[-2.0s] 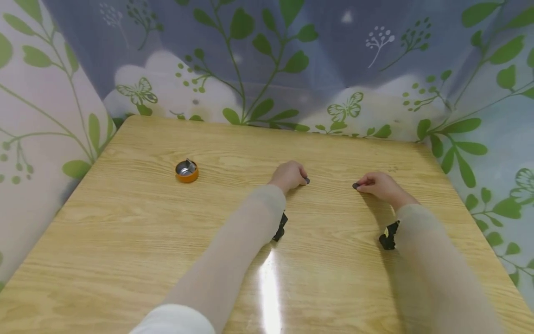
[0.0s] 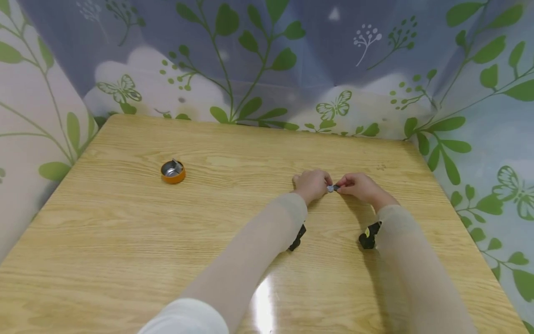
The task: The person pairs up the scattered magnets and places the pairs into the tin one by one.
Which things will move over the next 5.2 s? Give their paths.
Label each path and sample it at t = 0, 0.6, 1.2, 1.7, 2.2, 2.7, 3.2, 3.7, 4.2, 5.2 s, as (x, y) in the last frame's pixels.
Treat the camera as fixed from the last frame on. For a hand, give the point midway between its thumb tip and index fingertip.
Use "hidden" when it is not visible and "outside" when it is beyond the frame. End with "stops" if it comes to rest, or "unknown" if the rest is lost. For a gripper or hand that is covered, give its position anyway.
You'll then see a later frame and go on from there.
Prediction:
small dark grey magnet: (336, 187) (337, 188) (335, 188) (336, 188) (336, 188) (337, 188) (337, 187) (336, 187) (337, 185) (331, 177)
left hand: (326, 186) (331, 186) (317, 175) (290, 173) (264, 178) (230, 183) (201, 189) (167, 173) (177, 168) (177, 170)
right hand: (334, 187) (335, 185) (332, 188) (332, 189) (332, 188) (333, 189) (332, 189) (332, 189) (332, 186) (327, 178)

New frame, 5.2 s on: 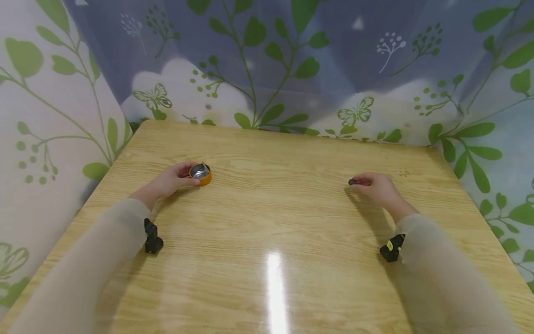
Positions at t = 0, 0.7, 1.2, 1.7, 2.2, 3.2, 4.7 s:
small dark grey magnet: (352, 182) (331, 178) (313, 175) (298, 172) (289, 171) (254, 165) (210, 170)
right hand: (348, 182) (328, 178) (311, 176) (297, 174) (288, 172) (256, 166) (214, 172)

